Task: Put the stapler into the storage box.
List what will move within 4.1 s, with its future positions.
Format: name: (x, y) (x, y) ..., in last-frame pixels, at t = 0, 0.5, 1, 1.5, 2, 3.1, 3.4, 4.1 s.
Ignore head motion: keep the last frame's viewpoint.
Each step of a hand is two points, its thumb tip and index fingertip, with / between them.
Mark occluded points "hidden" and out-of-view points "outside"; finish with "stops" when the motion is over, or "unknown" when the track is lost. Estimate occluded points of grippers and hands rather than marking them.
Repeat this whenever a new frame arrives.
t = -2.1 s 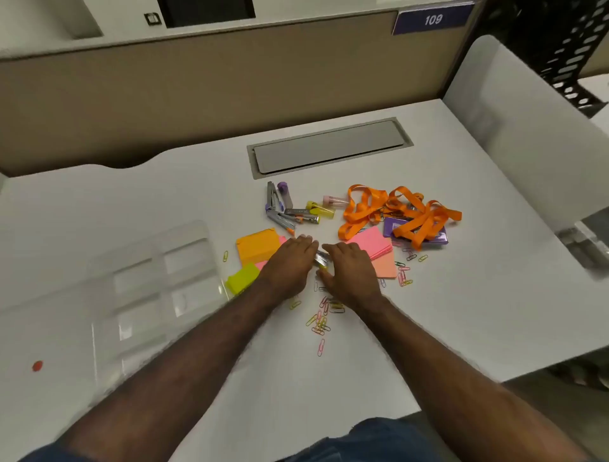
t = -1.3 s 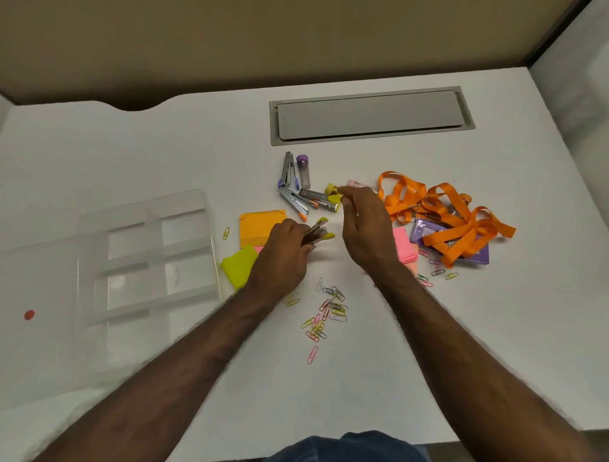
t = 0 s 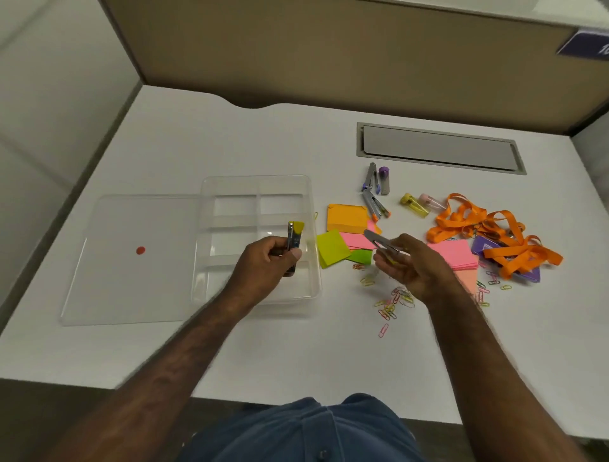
yellow-tipped metal stapler: (293, 245) (230, 274) (236, 289) (229, 296) stops
yellow-tipped metal stapler: (384, 245) (291, 251) (269, 254) (246, 266) (229, 271) (231, 268) (225, 269) (233, 280)
left hand: (294, 251)/(292, 246) (224, 284)/(222, 280) (221, 289)/(222, 285) (232, 281)/(235, 257) (205, 265)/(208, 263) (212, 281)/(212, 252) (206, 283)/(204, 252) (215, 274)/(214, 252)
right hand: (387, 245)/(389, 246) (303, 253)/(305, 250) (275, 256)/(273, 253) (250, 274)/(250, 262) (225, 275)/(229, 263) (224, 276)/(228, 260) (223, 274)/(227, 268) (239, 271)/(229, 260)

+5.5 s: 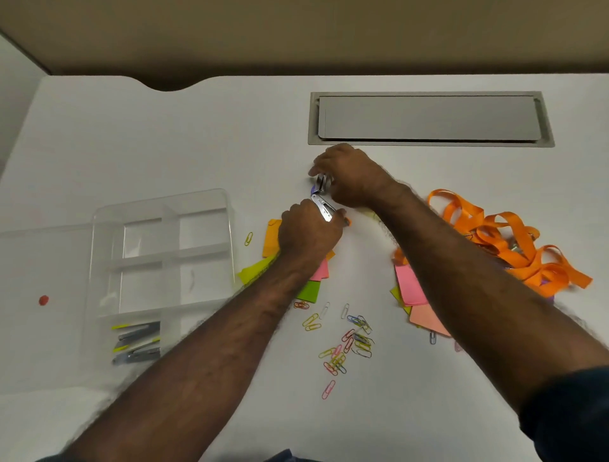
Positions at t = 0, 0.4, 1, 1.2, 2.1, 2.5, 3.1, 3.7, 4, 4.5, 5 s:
blue-tipped metal stapler: (320, 184) (345, 197) (370, 213) (348, 231) (110, 354) (111, 352) (130, 356) stops
orange-tipped metal stapler: (324, 208) (337, 215) (327, 237) (295, 254) (62, 309) (51, 310) (86, 313) (114, 319) (124, 324) (128, 323) (145, 332)
left hand: (344, 212)/(317, 212) (352, 220)/(317, 215) (331, 249)/(315, 257) (298, 269)/(287, 272) (52, 330)/(50, 330) (38, 330)/(40, 326) (76, 321)/(69, 326) (85, 359)/(94, 321) (109, 349)/(118, 318) (112, 354)/(117, 322) (122, 350)/(138, 328)
right hand: (330, 189)/(315, 176) (356, 204)/(346, 187) (373, 224)/(376, 213) (346, 245)/(350, 232) (103, 373)/(117, 356) (107, 363)/(123, 355) (83, 350)/(75, 322) (95, 347)/(103, 338) (104, 355)/(98, 343) (122, 334)/(134, 333) (125, 341)/(148, 334)

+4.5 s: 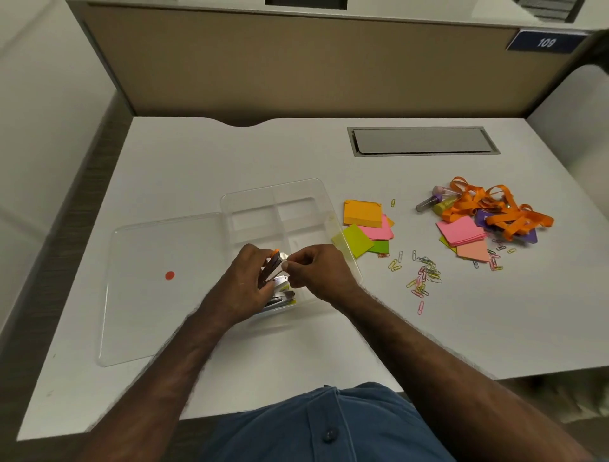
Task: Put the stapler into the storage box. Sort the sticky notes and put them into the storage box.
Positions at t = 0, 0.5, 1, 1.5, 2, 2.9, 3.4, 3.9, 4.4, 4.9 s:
orange-tipped metal stapler: (273, 267) (283, 276) (287, 277) (269, 286) stops
yellow-green sticky notes: (354, 241) (354, 241) (354, 241) (356, 240) (392, 247) (396, 254) (393, 253) hidden hidden hidden
orange sticky notes: (363, 212) (363, 212) (363, 212) (363, 212) (363, 212) (364, 211) (394, 213) (397, 247) (394, 256) (389, 253)
pink sticky notes: (379, 231) (379, 231) (379, 231) (379, 231) (379, 231) (379, 231) (379, 231) (379, 231) (367, 224) (405, 218)
left hand: (275, 283)/(277, 258) (273, 286)/(282, 269) (283, 272)/(294, 257) (361, 248)/(364, 236) (401, 249)/(396, 233) (390, 259)/(383, 249) (388, 260)/(385, 252) (394, 247)/(391, 245) (389, 255)/(385, 255) (386, 255)/(381, 250)
right hand: (284, 265)/(288, 266) (294, 264)/(301, 264) (347, 243)/(349, 243) (355, 252)/(369, 230) (391, 264)/(390, 241) (370, 214)/(372, 195) (406, 211)/(403, 211) (404, 233)/(402, 232) (377, 234)/(376, 210) (415, 215)/(413, 212)

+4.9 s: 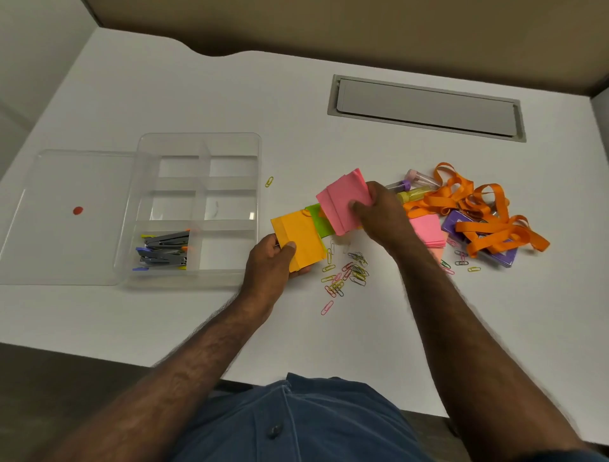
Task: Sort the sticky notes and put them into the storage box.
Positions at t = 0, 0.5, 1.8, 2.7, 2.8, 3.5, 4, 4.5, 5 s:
orange sticky notes: (299, 239) (276, 223) hidden hidden hidden hidden hidden hidden hidden
pink sticky notes: (344, 201) (308, 216) (167, 195) (171, 206) stops
orange sticky notes: (332, 200) (332, 200) (332, 200) (332, 200) (332, 200) (347, 226) (356, 245) (370, 246) (411, 245)
green sticky notes: (321, 220) (321, 220) (321, 220) (321, 220) (321, 220) (321, 220) (336, 270) (342, 266) (342, 260)
left hand: (292, 242)/(293, 234) (276, 222)/(289, 216) (114, 209)/(113, 198) (192, 208)/(194, 198) (214, 212)/(216, 201) (330, 240)/(323, 226) (345, 266)/(333, 237) (349, 267)/(338, 242) (345, 256)/(337, 246)
right hand: (354, 201)/(359, 196) (313, 215)/(319, 202) (173, 192)/(176, 171) (273, 192)/(277, 179) (306, 205)/(312, 186) (343, 249)/(363, 210) (347, 265)/(377, 239) (360, 259)/(383, 240) (417, 238)/(420, 238)

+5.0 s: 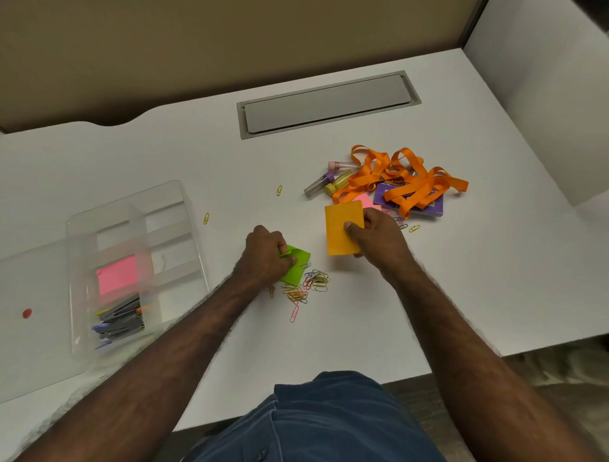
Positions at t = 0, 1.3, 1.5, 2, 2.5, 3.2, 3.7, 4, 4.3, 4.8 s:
orange sticky notes: (344, 228) (313, 249) (303, 245) (299, 242) (299, 232) (287, 215) (271, 224) (273, 224) (276, 222) (299, 222)
green sticky notes: (295, 265) (289, 239) (280, 237) (277, 236) (278, 227) (279, 225) (265, 235) (267, 235) (275, 235) (289, 234)
pink sticky notes: (367, 201) (367, 201) (367, 201) (353, 217) (358, 203) (305, 229) (288, 238) (292, 240) (294, 242) hidden
peach sticky notes: (365, 237) (365, 237) (365, 237) (365, 237) (366, 234) (335, 244) (345, 246) (343, 255) (352, 250) (319, 247)
left hand: (295, 260)/(284, 254) (303, 237)/(297, 239) (294, 236)/(291, 238) (291, 232)/(288, 236) (288, 224)/(286, 226) (300, 226)/(292, 224) (277, 234)/(275, 232) (280, 238)/(278, 233) (284, 241)/(280, 233) (300, 230)/(302, 233)
right hand: (347, 220)/(352, 219) (320, 241)/(323, 236) (352, 215)/(365, 212) (366, 220)/(381, 217) (375, 203)/(386, 199) (336, 228)/(346, 212) (340, 250)/(357, 216) (344, 250)/(351, 224) (357, 229)/(352, 224) (330, 223)/(332, 212)

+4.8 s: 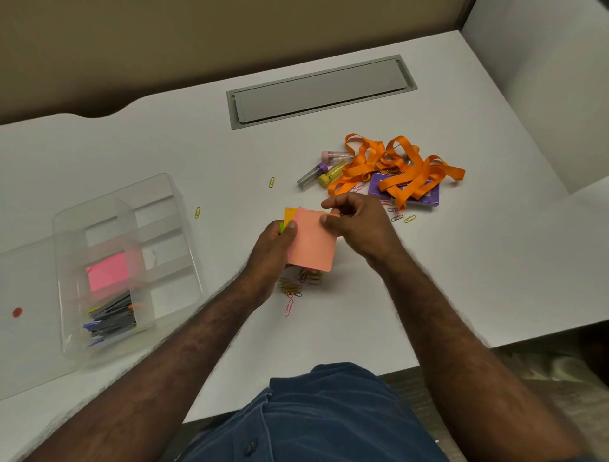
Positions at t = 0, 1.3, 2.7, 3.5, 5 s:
orange sticky notes: (289, 215) (289, 216) (271, 211) hidden hidden
peach sticky notes: (312, 240) (297, 247) (306, 270) (108, 328) outside
green and yellow sticky notes: hidden (349, 221) (300, 230) (203, 259) (75, 279)
left hand: (292, 223)/(295, 225) (298, 235)/(291, 232) (289, 222)/(289, 218) (212, 247)/(215, 237) (49, 284)/(42, 269)
right hand: (323, 215)/(325, 204) (344, 235)/(376, 199) (313, 203)/(327, 187) (205, 307)/(182, 215) (87, 265)/(75, 261)

